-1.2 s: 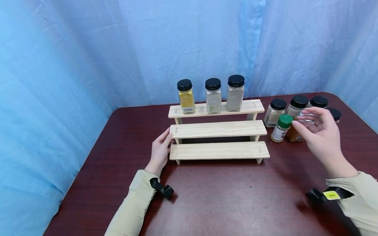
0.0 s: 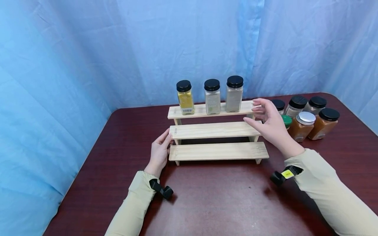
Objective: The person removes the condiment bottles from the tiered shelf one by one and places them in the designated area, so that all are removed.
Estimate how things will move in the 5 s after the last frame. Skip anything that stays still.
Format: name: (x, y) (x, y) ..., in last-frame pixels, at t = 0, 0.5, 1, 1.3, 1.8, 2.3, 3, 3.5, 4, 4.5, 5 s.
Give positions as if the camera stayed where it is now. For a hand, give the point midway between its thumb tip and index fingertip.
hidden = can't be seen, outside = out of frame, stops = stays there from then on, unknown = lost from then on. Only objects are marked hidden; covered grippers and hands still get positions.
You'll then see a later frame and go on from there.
black-lidded jar of grey-brown powder: (234, 94) (234, 94) (234, 94) (234, 94) (234, 94) (235, 94) (236, 95) (241, 96) (252, 106) (266, 121) (283, 136)
right hand: (251, 109) (247, 96) (240, 88) (237, 90) (236, 91) (235, 91) (237, 94) (243, 96) (255, 105) (271, 121) (290, 137)

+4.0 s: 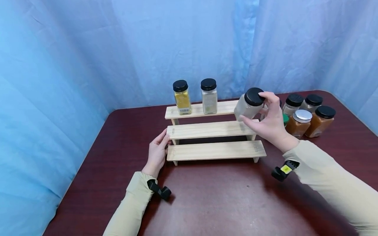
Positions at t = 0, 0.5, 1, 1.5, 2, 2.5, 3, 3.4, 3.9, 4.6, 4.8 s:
black-lidded jar of grey-brown powder: (249, 105) (262, 120) (279, 134) (291, 146) (287, 145) stops
right hand: (251, 104) (268, 119) (286, 135) (293, 145) (290, 143) (289, 141) (287, 142) (288, 142) (288, 141) (285, 123) (270, 119)

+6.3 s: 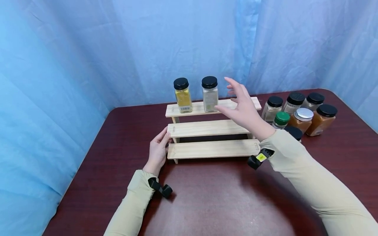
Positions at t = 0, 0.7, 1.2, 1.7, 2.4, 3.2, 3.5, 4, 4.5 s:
black-lidded jar of off-white powder: (210, 94) (210, 94) (210, 94) (210, 94) (213, 95) (227, 100) (232, 106) (244, 120) (273, 126)
right hand: (223, 93) (210, 90) (209, 90) (209, 91) (213, 92) (230, 98) (235, 104) (249, 117) (279, 127)

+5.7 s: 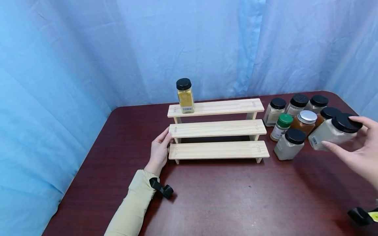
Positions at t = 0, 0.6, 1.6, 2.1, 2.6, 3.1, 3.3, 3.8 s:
black-lidded jar of off-white powder: (334, 132) (323, 141) (314, 143) stops
right hand: (338, 130) (327, 136) (317, 141) (316, 141) (322, 133) (338, 118) (331, 121) (295, 128)

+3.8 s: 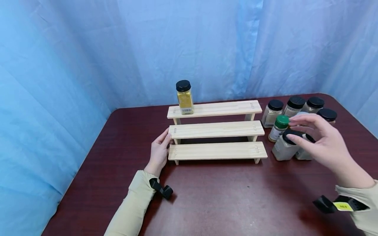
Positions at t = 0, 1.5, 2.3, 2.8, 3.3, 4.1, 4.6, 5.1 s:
black-lidded jar of yellow powder: (185, 98) (185, 98) (185, 97) (184, 98) (185, 98) (188, 101) (198, 108) (210, 119)
right hand: (291, 128) (201, 102) (186, 96) (186, 95) (188, 95) (191, 101) (203, 108) (217, 119)

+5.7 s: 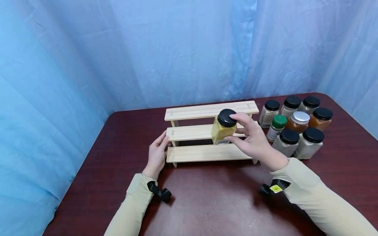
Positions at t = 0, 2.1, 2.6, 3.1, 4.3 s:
black-lidded jar of yellow powder: (224, 127) hidden (335, 142) stops

